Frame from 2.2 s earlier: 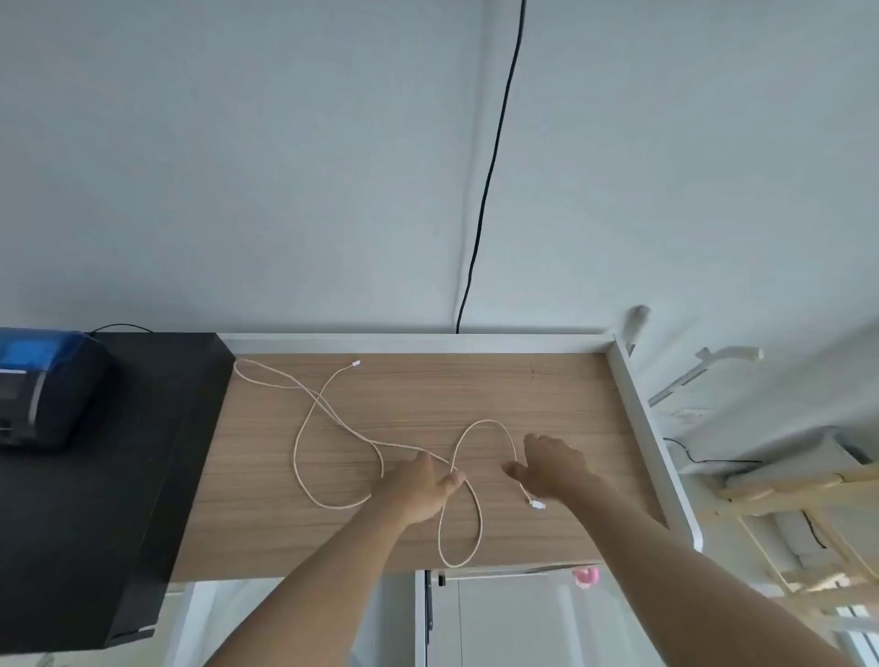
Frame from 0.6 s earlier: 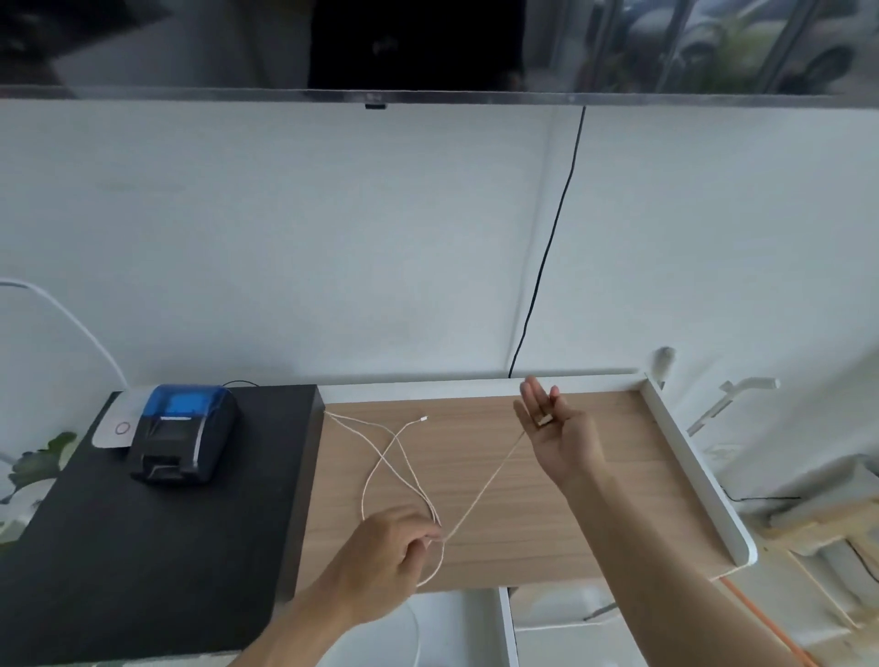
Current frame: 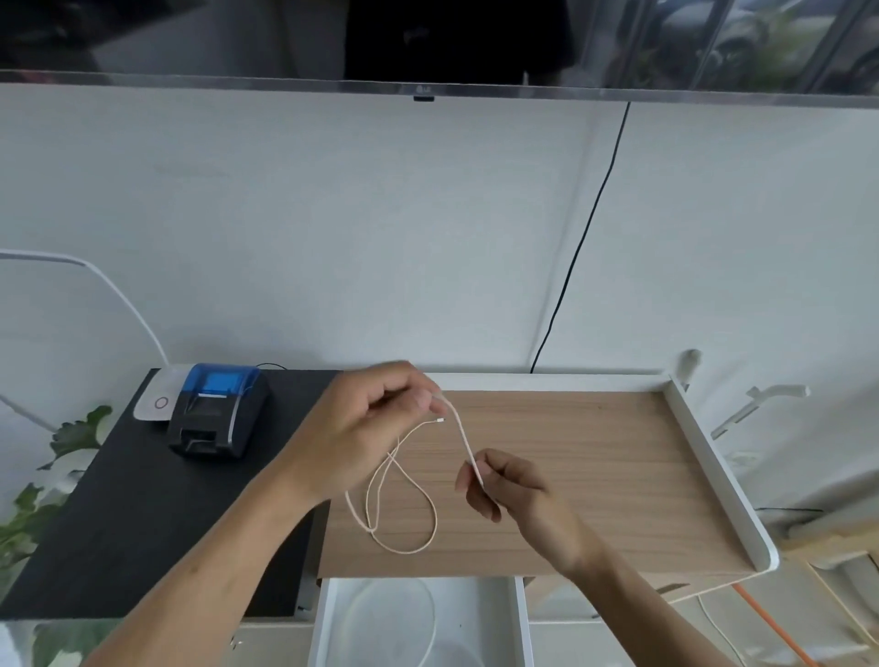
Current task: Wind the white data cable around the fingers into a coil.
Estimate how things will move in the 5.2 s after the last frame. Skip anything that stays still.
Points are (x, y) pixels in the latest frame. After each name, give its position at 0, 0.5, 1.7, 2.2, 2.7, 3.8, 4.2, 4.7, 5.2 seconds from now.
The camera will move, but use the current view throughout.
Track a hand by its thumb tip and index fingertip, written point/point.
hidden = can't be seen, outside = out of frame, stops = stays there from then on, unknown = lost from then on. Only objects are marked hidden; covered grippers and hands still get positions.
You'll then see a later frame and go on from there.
white data cable: (412, 461) (447, 470) (492, 498) (466, 534) (475, 500) (484, 466) (467, 504) (480, 507) (479, 467)
left hand: (427, 390)/(447, 408) (436, 484)/(445, 495) (475, 571)/(462, 612) (448, 459)/(442, 470) (436, 540)/(431, 582) (440, 517)/(441, 548) (465, 524)/(455, 547) (429, 450)/(431, 473) (478, 578)/(448, 609)
right hand: (478, 462)/(462, 491) (495, 431)/(473, 413) (501, 464)/(469, 442) (487, 534)/(442, 541) (486, 499)/(437, 473) (495, 465)/(441, 440) (478, 481)/(430, 483) (503, 439)/(420, 499) (536, 399)/(449, 432)

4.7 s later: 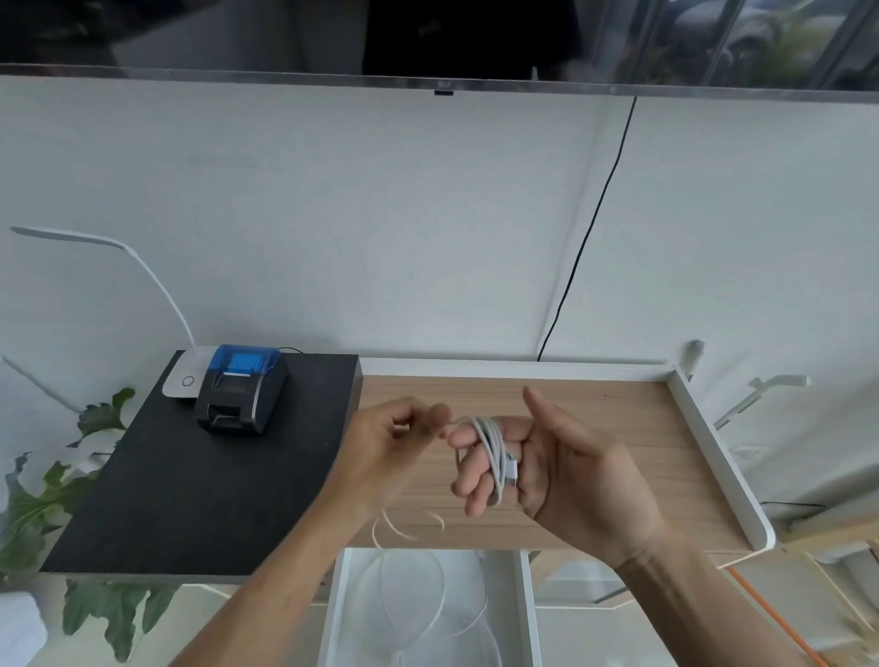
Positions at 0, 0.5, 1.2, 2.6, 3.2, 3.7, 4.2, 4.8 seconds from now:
white data cable: (493, 461) (492, 425) (497, 454) (504, 402) (472, 460) (489, 416) (483, 428) (505, 470)
left hand: (448, 408)/(447, 433) (492, 514)/(465, 543) (441, 425)/(437, 453) (466, 497)/(458, 541) (453, 383)/(446, 412) (441, 451)/(438, 494) (473, 497)/(457, 533) (418, 411)/(415, 447)
right hand: (516, 393)/(441, 445) (545, 363)/(465, 396) (566, 366)/(440, 441) (596, 327)/(471, 373) (541, 388)/(426, 450) (597, 327)/(441, 388) (539, 351)/(451, 403) (576, 361)/(449, 464)

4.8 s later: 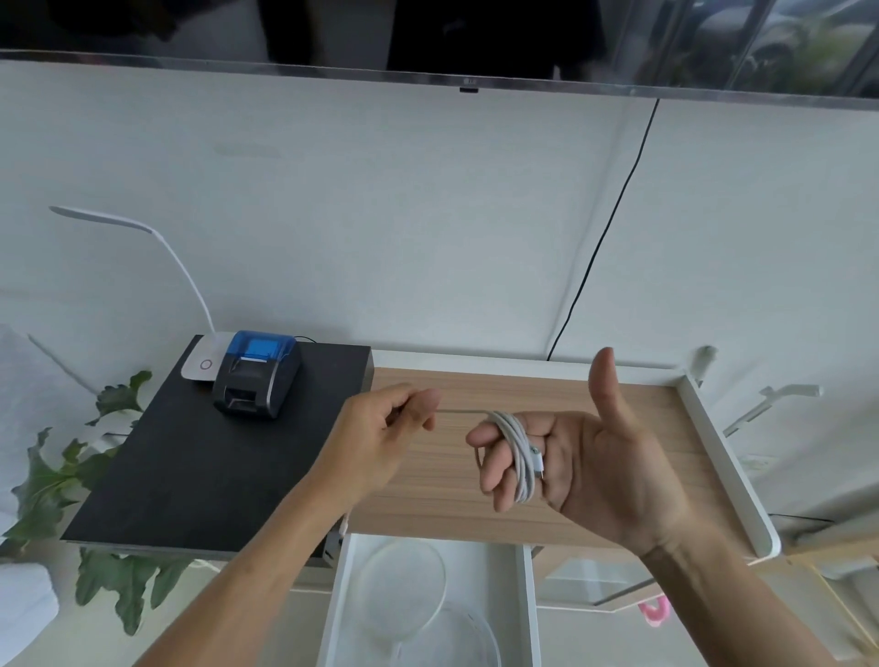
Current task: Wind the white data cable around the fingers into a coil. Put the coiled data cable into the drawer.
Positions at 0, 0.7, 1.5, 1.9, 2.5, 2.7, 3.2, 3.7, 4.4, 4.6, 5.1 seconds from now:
white data cable: (518, 455) (495, 413) (494, 452) (473, 452) (464, 448) (468, 447) (452, 450) (429, 469) (450, 592) (457, 621) (446, 611)
left hand: (435, 396)/(429, 432) (504, 517)/(468, 535) (445, 444)/(472, 427) (462, 456)/(478, 436) (436, 449)/(447, 475) (433, 458)/(431, 495) (443, 467)/(428, 486) (440, 483)/(438, 463) (457, 652)/(445, 593) outside/(439, 646) outside/(441, 654)
right hand: (591, 352)/(464, 446) (544, 351)/(471, 396) (507, 426)/(462, 448) (488, 436)/(453, 445) (487, 447)/(477, 441) (492, 447)/(483, 444) (480, 452)/(467, 448) (467, 467)/(451, 469) (488, 611)/(476, 624) (480, 645)/(469, 635) (465, 648)/(451, 639)

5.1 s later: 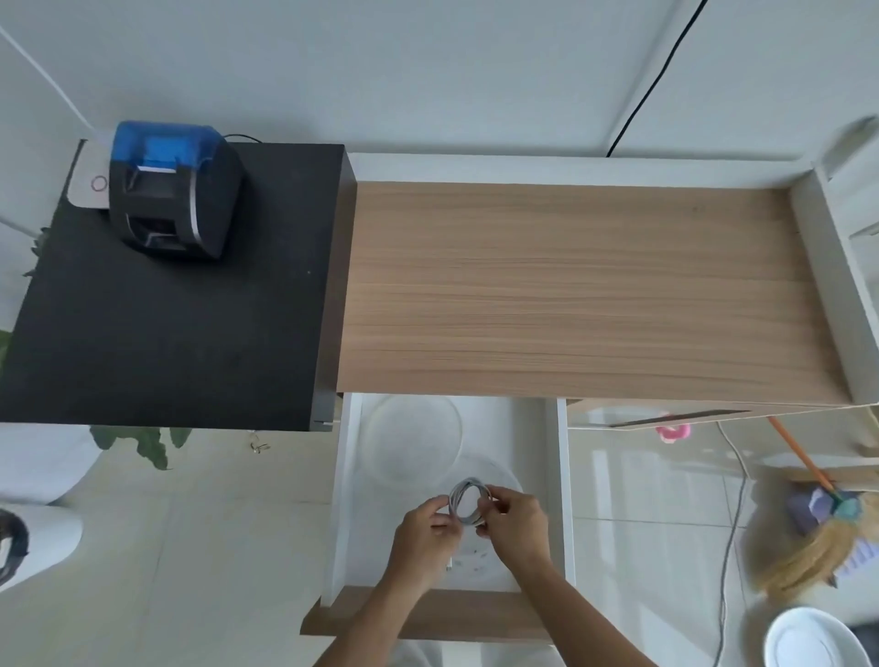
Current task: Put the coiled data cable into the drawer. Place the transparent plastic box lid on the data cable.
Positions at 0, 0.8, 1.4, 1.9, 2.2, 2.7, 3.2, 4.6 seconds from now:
round transparent plastic lid: (412, 439) (412, 439) (417, 439) (446, 494) (467, 531) (465, 501) (467, 492) (466, 485)
round transparent plastic box: (471, 513) (471, 513) (471, 513) (471, 513) (473, 558) (467, 529) (469, 515) (466, 499)
left hand: (457, 526)/(462, 506) (402, 518)/(398, 494) (400, 443)/(369, 430) (404, 494)/(381, 487) (429, 519)/(422, 504) (425, 486)/(413, 471) (427, 474)/(412, 494) (425, 472)/(421, 438)
right hand: (489, 501)/(474, 494) (493, 510)/(499, 512) (442, 445)/(474, 429) (477, 502)/(506, 466) (508, 532)/(528, 512) (504, 498)/(524, 477) (507, 487)/(524, 473) (489, 497)/(489, 416)

